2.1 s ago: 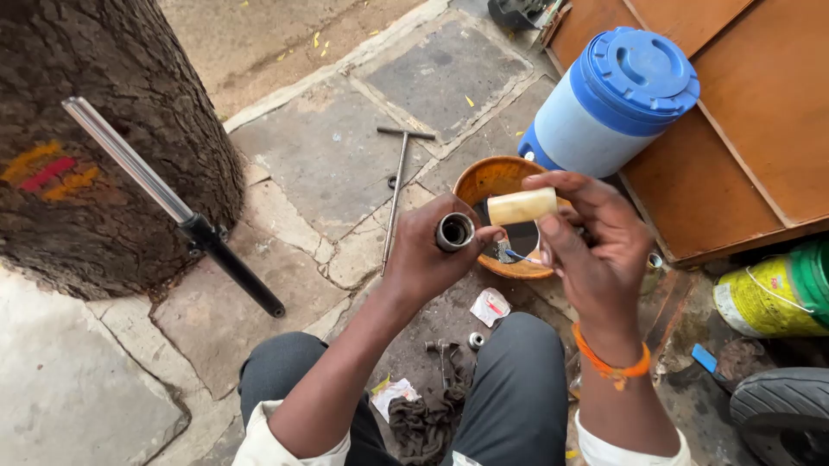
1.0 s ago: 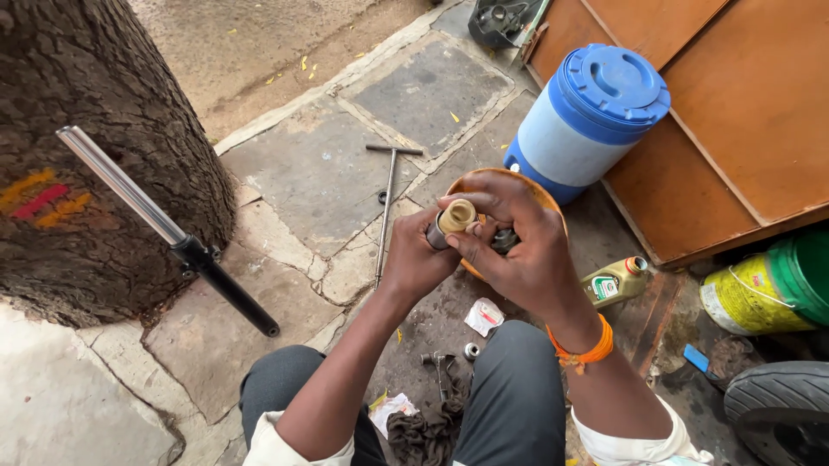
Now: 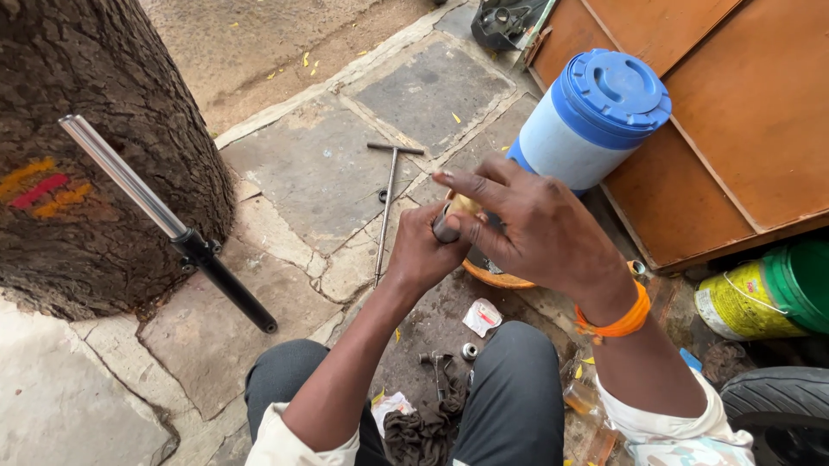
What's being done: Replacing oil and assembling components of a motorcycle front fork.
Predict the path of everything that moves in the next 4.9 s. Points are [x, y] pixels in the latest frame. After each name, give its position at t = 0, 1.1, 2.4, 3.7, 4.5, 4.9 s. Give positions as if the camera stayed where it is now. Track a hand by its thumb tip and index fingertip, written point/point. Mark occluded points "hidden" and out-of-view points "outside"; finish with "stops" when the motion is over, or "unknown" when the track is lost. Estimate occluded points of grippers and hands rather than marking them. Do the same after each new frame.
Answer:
fork leg with chrome tube and black lower casing: [444, 229] [451, 159] [460, 181] [448, 232] [432, 258] [446, 231]
cream plastic spacer tube: [462, 207] hidden [475, 147] hidden hidden hidden
metal fork cap bolt: hidden hidden [515, 116] [504, 130] [484, 168] [488, 134]
left hand: [473, 229]/[465, 224] [480, 149]/[466, 154] [497, 161]/[478, 180] [455, 246]/[439, 243] [432, 285]/[425, 282] [467, 234]/[448, 246]
right hand: [450, 223]/[443, 179] [459, 138]/[437, 121] [512, 133]/[516, 82] [436, 180]/[450, 162] [429, 192]/[438, 174] [480, 182]/[509, 107]

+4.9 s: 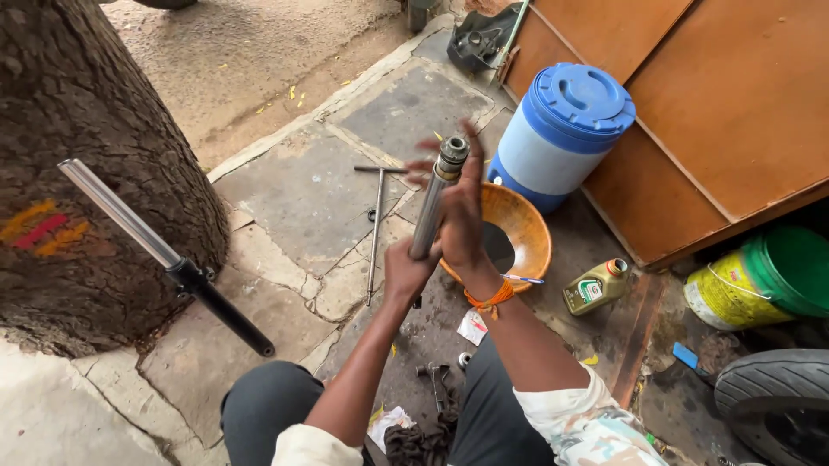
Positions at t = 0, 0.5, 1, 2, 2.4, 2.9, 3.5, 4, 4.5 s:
fork leg with chrome tube and black lower casing: [422, 242] [412, 238] [426, 202] [432, 218] [428, 242] [448, 278] [416, 282] [436, 293] [418, 284]
metal fork cap bolt: [453, 150] [434, 147] [433, 141] [493, 141] hidden hidden hidden hidden [528, 262]
left hand: [441, 244]/[425, 256] [453, 194]/[438, 207] [454, 182]/[445, 195] [480, 184]/[468, 188] [489, 205]/[483, 198] [545, 256]/[547, 235] [519, 315]/[520, 303] [541, 306]/[527, 295] [507, 282]/[495, 273]
right hand: [425, 189]/[448, 124] [444, 134]/[427, 129] [441, 136]/[430, 127] [433, 92]/[437, 77] [400, 164]/[385, 141] [479, 233]/[452, 198] [451, 323]/[421, 276] [532, 226]/[516, 235] [498, 180]/[474, 190]

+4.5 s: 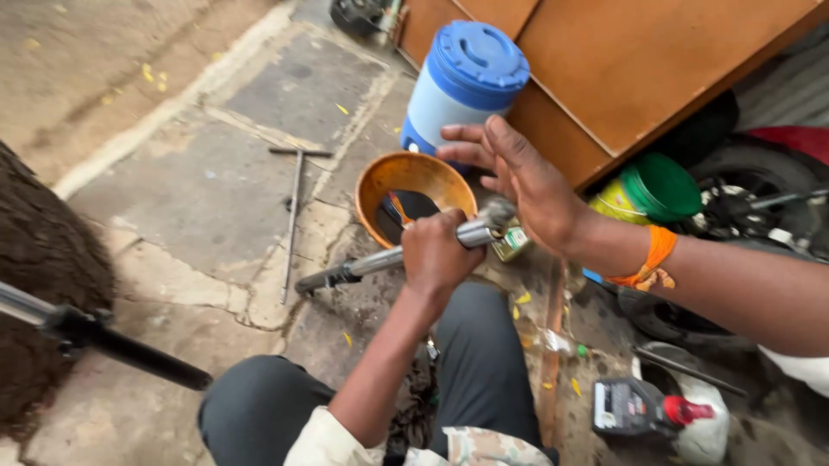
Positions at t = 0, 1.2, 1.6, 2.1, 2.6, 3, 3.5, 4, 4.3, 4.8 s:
fork leg with chrome tube and black lower casing: [391, 258] [390, 230] [389, 231] [388, 230] [385, 230] [384, 230] [385, 229] [401, 236] [400, 271] [409, 257]
metal fork cap bolt: [497, 212] [525, 142] [506, 180] [505, 179] [498, 170] [495, 173] [497, 170] hidden hidden hidden
left hand: [481, 235]/[467, 229] [472, 199]/[455, 197] [472, 203]/[456, 198] [477, 202]/[460, 193] [467, 195]/[452, 196] [469, 190]/[452, 196] [470, 189]/[452, 195] [499, 215]/[483, 199] [517, 284]/[536, 237] [523, 243]/[503, 242]
right hand: [488, 135]/[448, 149] [515, 152]/[504, 144] [498, 203]/[483, 161] [494, 208]/[487, 164] [491, 202]/[472, 151] [496, 198]/[477, 159] [496, 204]/[468, 140] [473, 257]/[427, 163] [492, 352]/[433, 278] [488, 184]/[472, 179]

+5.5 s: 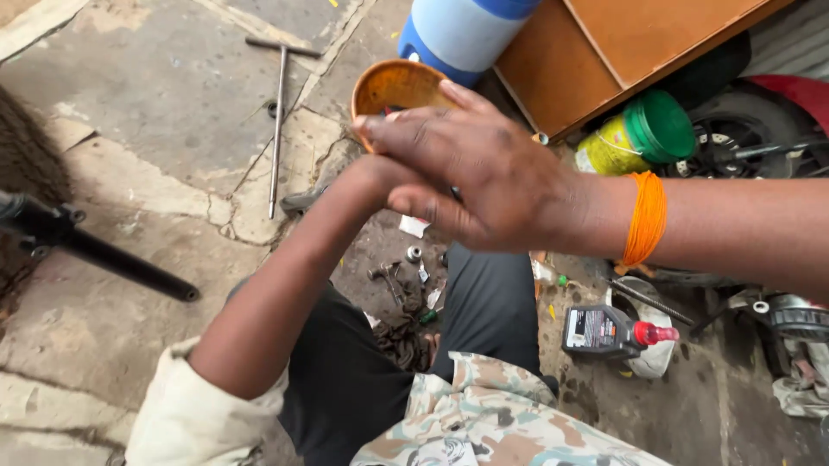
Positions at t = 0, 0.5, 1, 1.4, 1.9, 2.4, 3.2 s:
fork leg with chrome tube and black lower casing: [311, 202] [392, 185] [337, 190] [361, 162] [306, 171] [352, 130] hidden
left hand: [457, 211]/[473, 194] [506, 166]/[490, 155] [486, 149]/[472, 110] [454, 102]/[435, 113] [435, 47]/outside [473, 83]/[461, 77] [479, 57]/[470, 55]
right hand: [400, 208]/[367, 128] [452, 116]/[437, 81] [420, 159]/[399, 110] [402, 46]/[389, 32] outside [455, 9]/[488, 14] [452, 20]/outside

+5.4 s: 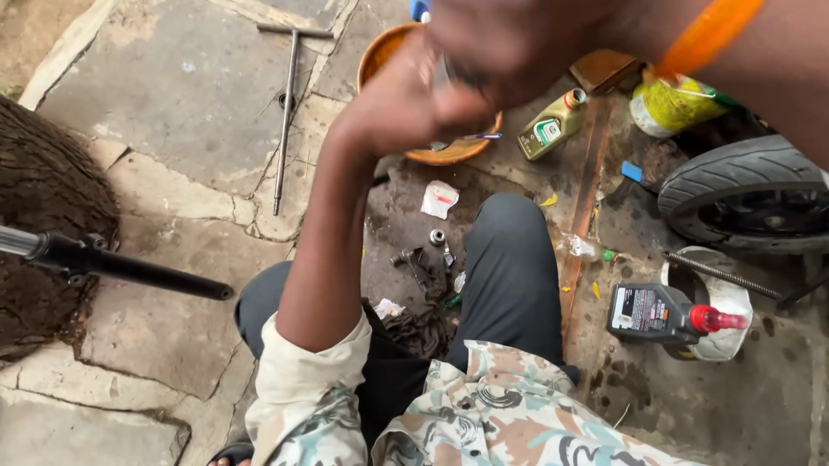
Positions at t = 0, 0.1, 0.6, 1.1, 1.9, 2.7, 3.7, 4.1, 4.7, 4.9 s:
fork leg with chrome tube and black lower casing: [447, 71] [437, 83] [394, 138] [354, 188] [355, 162] [203, 84] [274, 124] [336, 137] [312, 192] [320, 157]
left hand: [477, 95]/[476, 79] [482, 119]/[483, 99] [495, 167]/[515, 129] [507, 163]/[517, 135] [464, 25]/[437, 26] [274, 258]/[266, 256] [297, 323]/[290, 324] [363, 191]/[356, 196] [423, 124]/[400, 108] [430, 121]/[409, 84]
right hand: [445, 110]/[480, 39] [445, 123]/[483, 52] [460, 164]/[513, 85] [478, 160]/[522, 102] [384, 2]/[467, 6] [497, 337]/[507, 338] [572, 266]/[571, 269] unknown

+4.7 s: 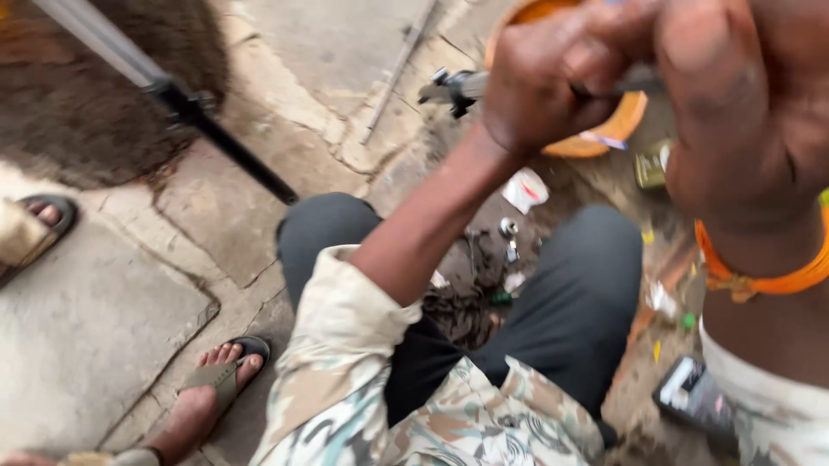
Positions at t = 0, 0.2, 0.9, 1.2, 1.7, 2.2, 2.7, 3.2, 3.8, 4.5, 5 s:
fork leg with chrome tube and black lower casing: [482, 85] [493, 68] [499, 73] [497, 66] [467, 72] [477, 57] [510, 69] [510, 66] [519, 70] [504, 72] [504, 73]
left hand: [624, 60]/[616, 30] [615, 75]/[622, 24] [614, 96]/[591, 78] [614, 29]/[590, 39] [590, 85]/[571, 76] outside/[576, 16] [614, 112]/[601, 97] [614, 62]/[591, 64] [626, 66]/[595, 76] [611, 114]/[593, 97] [614, 90]/[593, 83]
right hand: [789, 11]/[750, 30] [668, 38]/[630, 51] [622, 69]/[688, 75] outside/[672, 52] [596, 48]/[663, 28] outside [654, 68]/[715, 59] [657, 17]/[710, 56] [685, 6]/[705, 49] [622, 77]/[688, 61] [626, 35]/[693, 78]

